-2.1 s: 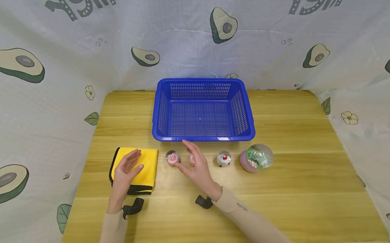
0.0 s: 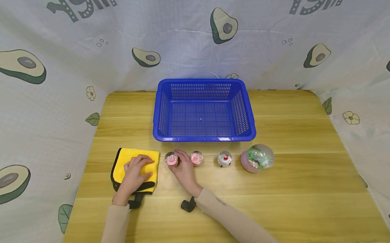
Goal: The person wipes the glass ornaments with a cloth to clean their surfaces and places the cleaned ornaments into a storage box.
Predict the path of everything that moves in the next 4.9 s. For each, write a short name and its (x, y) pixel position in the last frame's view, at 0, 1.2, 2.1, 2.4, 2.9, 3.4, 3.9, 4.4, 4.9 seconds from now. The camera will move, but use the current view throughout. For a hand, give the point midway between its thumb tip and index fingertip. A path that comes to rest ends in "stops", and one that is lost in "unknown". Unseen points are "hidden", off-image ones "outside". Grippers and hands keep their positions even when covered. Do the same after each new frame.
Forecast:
yellow cloth with black trim: (136, 170) (153, 159) (164, 153) (169, 152) (171, 153) (178, 154) (187, 158) (188, 160) (192, 163)
small pink-based snow globe: (172, 159) (186, 151) (196, 147) (198, 146) (199, 146) (196, 149) (198, 150) (201, 154) (205, 160)
left hand: (159, 169) (155, 155) (162, 146) (164, 145) (166, 144) (177, 146) (190, 148) (198, 155) (203, 164)
right hand: (178, 160) (189, 152) (200, 149) (203, 149) (205, 148) (203, 150) (205, 151) (208, 155) (208, 158)

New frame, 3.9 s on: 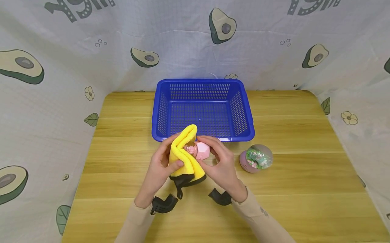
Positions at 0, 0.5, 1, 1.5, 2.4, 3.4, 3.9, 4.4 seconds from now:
yellow cloth with black trim: (185, 158) (186, 161) (190, 163) (190, 163) (182, 164) (187, 164) (193, 162) (185, 161)
small pink-based snow globe: (197, 151) (199, 154) (204, 161) (201, 162) (194, 156) (200, 154) (207, 156) (198, 151)
left hand: (189, 149) (196, 155) (201, 164) (200, 164) (189, 150) (194, 157) (201, 168) (193, 156)
right hand: (204, 151) (206, 155) (206, 158) (204, 160) (197, 158) (205, 152) stops

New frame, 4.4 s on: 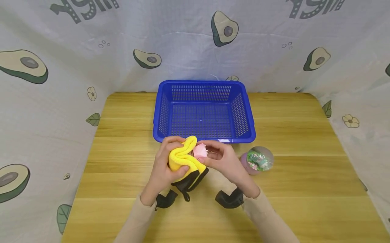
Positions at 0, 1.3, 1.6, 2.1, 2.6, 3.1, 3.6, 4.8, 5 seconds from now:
yellow cloth with black trim: (186, 162) (188, 163) (195, 161) (195, 157) (191, 160) (189, 162) (189, 166) (192, 163) (192, 163)
small pink-based snow globe: (199, 152) (202, 152) (207, 152) (208, 153) (202, 150) (200, 152) (201, 157) (206, 153) (206, 152)
left hand: (194, 157) (195, 155) (202, 162) (204, 162) (201, 157) stops
right hand: (205, 153) (208, 154) (211, 151) (211, 150) (208, 149) (207, 153) (207, 161) (213, 153) (213, 153)

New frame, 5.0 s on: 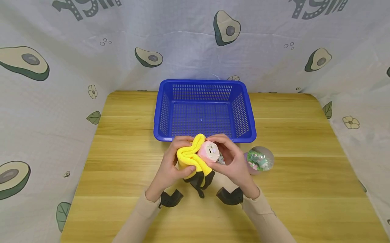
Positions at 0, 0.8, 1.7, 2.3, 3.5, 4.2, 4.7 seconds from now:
yellow cloth with black trim: (193, 162) (190, 155) (189, 154) (192, 153) (197, 157) (187, 164) (190, 163)
small pink-based snow globe: (208, 152) (226, 144) (219, 146) (209, 147) (209, 153) (202, 158) (206, 156)
left hand: (200, 157) (189, 149) (189, 150) (196, 147) (207, 159) (193, 145) (197, 147)
right hand: (215, 152) (230, 141) (224, 147) (216, 148) (216, 150) (205, 164) (211, 160)

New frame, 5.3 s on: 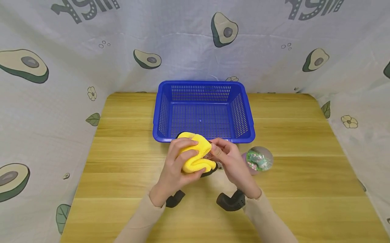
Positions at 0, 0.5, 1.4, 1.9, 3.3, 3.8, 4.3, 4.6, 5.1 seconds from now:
yellow cloth with black trim: (196, 155) (186, 163) (190, 163) (193, 154) (192, 175) (192, 169) (193, 165) (180, 161) (149, 162)
small pink-based snow globe: (210, 153) (203, 154) (205, 154) (209, 154) (203, 162) (205, 157) (206, 150) (200, 143) (188, 119)
left hand: (207, 161) (194, 148) (200, 153) (209, 161) (196, 154) (196, 151) (199, 155) (182, 152) (146, 154)
right hand: (215, 147) (207, 155) (213, 155) (216, 147) (209, 167) (210, 158) (212, 148) (208, 138) (196, 112)

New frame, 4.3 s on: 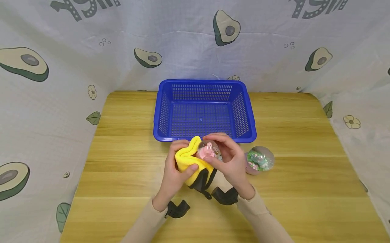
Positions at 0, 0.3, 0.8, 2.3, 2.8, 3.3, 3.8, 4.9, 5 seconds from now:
yellow cloth with black trim: (194, 165) (181, 161) (149, 162) (145, 170) (148, 170) (150, 170) (152, 170) (156, 169) (156, 168)
small pink-based snow globe: (208, 151) (201, 144) (188, 119) (180, 107) (178, 110) stops
left hand: (200, 156) (183, 153) (147, 154) (143, 161) (145, 161) (147, 161) (150, 160) (153, 158) (154, 158)
right hand: (214, 148) (209, 139) (197, 111) (185, 100) (184, 106) (189, 97) (209, 90) (217, 144) (216, 148)

